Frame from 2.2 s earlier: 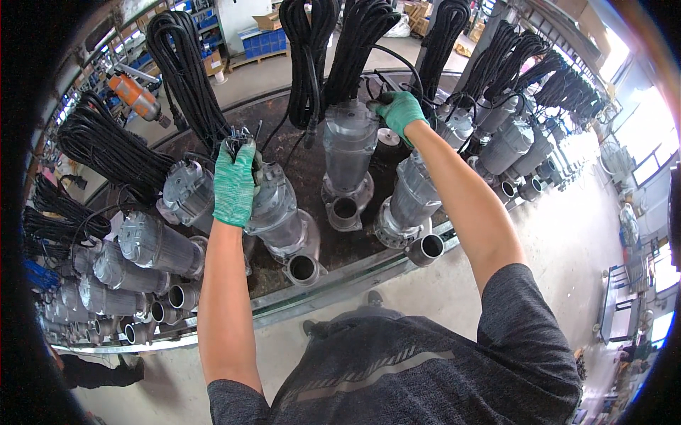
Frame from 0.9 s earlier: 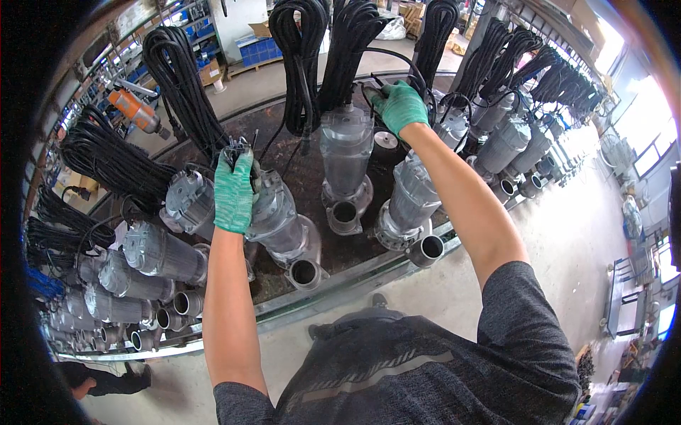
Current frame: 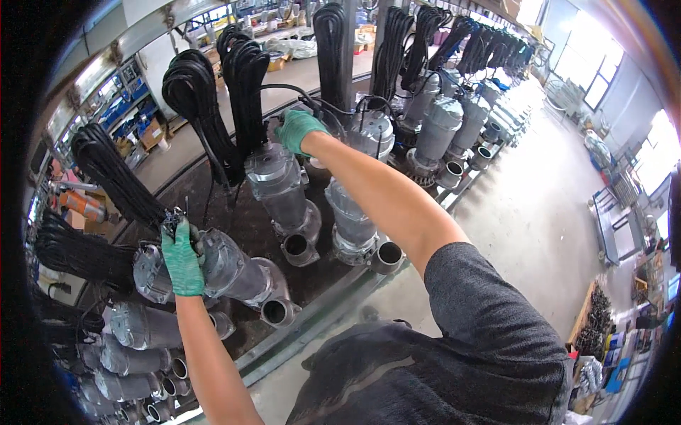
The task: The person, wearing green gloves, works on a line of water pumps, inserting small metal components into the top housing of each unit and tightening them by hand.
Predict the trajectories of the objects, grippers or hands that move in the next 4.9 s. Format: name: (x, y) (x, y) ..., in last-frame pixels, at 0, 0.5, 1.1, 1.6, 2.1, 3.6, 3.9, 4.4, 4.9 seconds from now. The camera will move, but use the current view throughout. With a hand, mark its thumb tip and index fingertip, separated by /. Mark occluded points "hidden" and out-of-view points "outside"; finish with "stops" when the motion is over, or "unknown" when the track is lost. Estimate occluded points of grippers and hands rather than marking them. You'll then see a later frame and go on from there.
small metal hook: (277, 123) (274, 128) (274, 123) (266, 133) (277, 118) (281, 118) (287, 118) (283, 122) (276, 125)
right hand: (276, 129)/(287, 126) (278, 144)/(278, 136) (284, 133)/(286, 132) (270, 151)/(267, 148) (284, 122)/(278, 121) (280, 125)/(291, 121) (287, 129)/(294, 121) (284, 138)/(284, 127) (280, 134)/(285, 132)

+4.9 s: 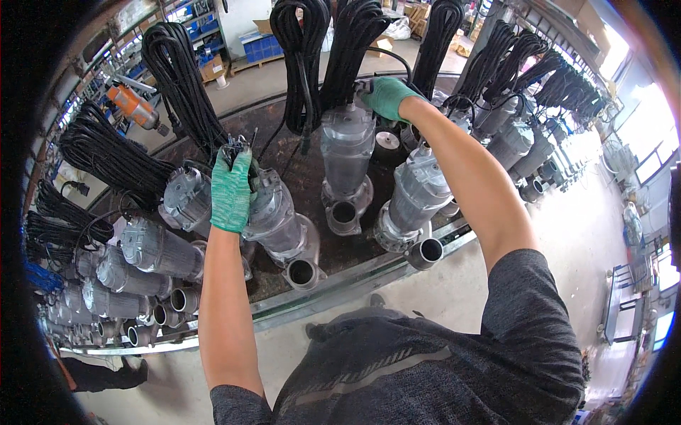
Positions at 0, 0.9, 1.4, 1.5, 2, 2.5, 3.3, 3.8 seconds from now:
bunch of small metal hooks: (236, 148) (235, 149) (234, 149) (234, 150) (236, 149) (238, 148) (243, 188) (292, 247)
small metal hook: (364, 89) (371, 87) (377, 88) (377, 88) (376, 90) (377, 98) stops
left hand: (246, 148)/(246, 153) (245, 149)/(246, 154) (245, 150)/(248, 160) (244, 150)/(246, 159) (247, 150)/(248, 157) (249, 151)/(250, 156) (245, 182)/(255, 190) (281, 232)/(292, 231)
right hand: (367, 99)/(370, 100) (381, 105)/(373, 93) (384, 104)/(378, 93) (381, 104)/(376, 94) (384, 103)/(380, 96) (381, 108)/(382, 102) (322, 164)/(324, 149) (292, 229)/(296, 217)

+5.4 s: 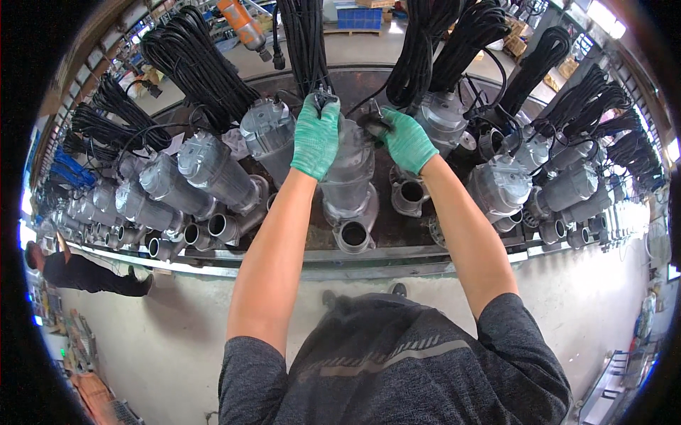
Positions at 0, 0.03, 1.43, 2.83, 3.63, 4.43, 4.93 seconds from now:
small metal hook: (375, 110) (375, 111) (370, 112) (366, 112) (373, 113) (362, 104) (354, 103)
right hand: (370, 130)/(367, 117) (371, 132)/(367, 119) (362, 131)/(368, 118) (367, 129)/(367, 118) (365, 116)/(363, 104) (355, 102)/(365, 108) (352, 108)/(347, 93)

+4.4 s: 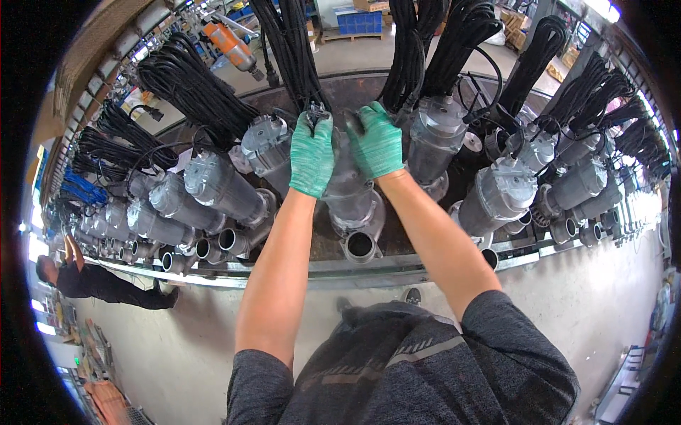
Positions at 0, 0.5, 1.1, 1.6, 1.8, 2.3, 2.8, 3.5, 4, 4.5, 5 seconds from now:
bunch of small metal hooks: (316, 115) (314, 117) (314, 116) (319, 119) (327, 116) (342, 118) (313, 115) (285, 214) (180, 156) (189, 147) (191, 145)
small metal hook: hidden hidden hidden hidden hidden hidden hidden (303, 238) (309, 130) (285, 118) (284, 119)
left hand: (328, 119)/(328, 117) (326, 119)/(326, 121) (325, 118)/(326, 117) (329, 118)/(329, 119) (335, 117)/(335, 117) (346, 121)/(345, 119) (323, 116)/(331, 121) (271, 194)/(289, 191) (187, 154)/(191, 156) (193, 150)/(196, 147) (196, 148)/(199, 144)
right hand: (348, 115)/(359, 119) (347, 121)/(340, 106) (354, 126)/(346, 114) (352, 128)/(364, 112) (359, 126)/(365, 113) (375, 122)/(390, 132) (376, 134)/(399, 126) (314, 245)/(311, 221) (296, 152)/(307, 137) (281, 135)/(284, 127) (280, 139)/(282, 130)

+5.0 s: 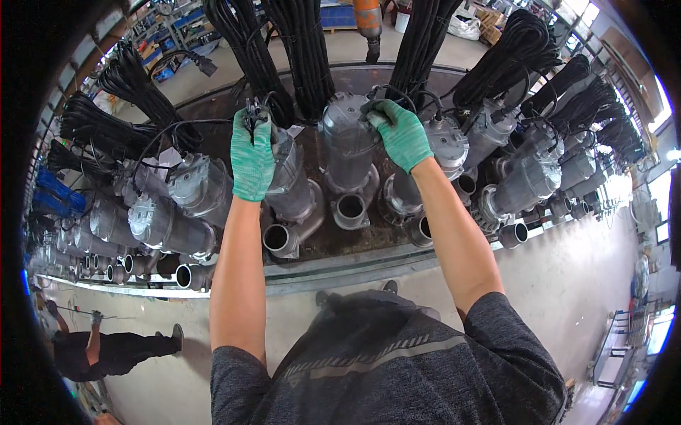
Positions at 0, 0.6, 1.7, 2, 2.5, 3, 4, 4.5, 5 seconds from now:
small metal hook: (373, 98) (372, 99) (370, 98) (371, 98) (370, 93) (373, 96) (354, 88) (363, 96) (352, 90)
right hand: (370, 118)/(367, 110) (363, 122)/(367, 113) (358, 119)/(364, 111) (357, 114)/(368, 108) (356, 92)/(365, 87) (365, 93)/(378, 84) (351, 91)/(359, 83) (355, 94)/(369, 101) (353, 95)/(357, 85)

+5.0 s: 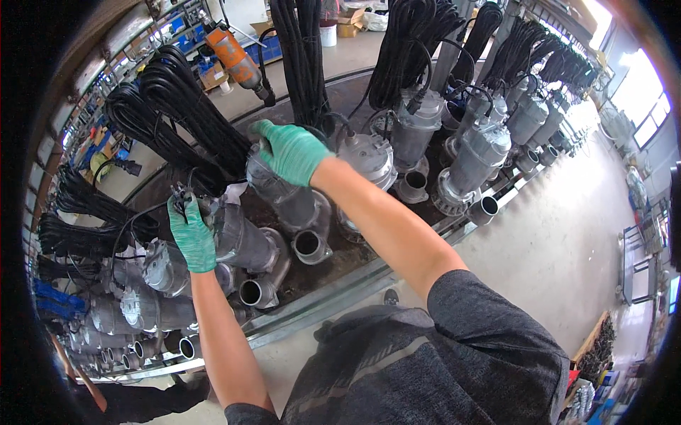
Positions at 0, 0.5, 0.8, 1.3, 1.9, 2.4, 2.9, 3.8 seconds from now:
bunch of small metal hooks: (181, 197) (183, 193) (184, 196) (185, 192) (181, 198) (241, 260) (249, 277) (142, 232)
small metal hook: (261, 140) (270, 144) (274, 141) (280, 140) (279, 150) stops
small metal hook: hidden hidden hidden hidden hidden (242, 241) (249, 240) (231, 175)
left hand: (189, 193)/(188, 192) (191, 195)/(193, 195) (192, 194)/(193, 193) (194, 191)/(196, 191) (189, 203)/(193, 199) (242, 262)/(249, 245) (250, 274)/(256, 271) (146, 233)/(148, 230)
right hand: (263, 144)/(266, 131) (267, 150)/(271, 137) (264, 146)/(276, 128) (267, 144)/(276, 140) (272, 137)/(284, 119) (245, 232)/(246, 227) (250, 246)/(247, 239) (229, 191)/(226, 183)

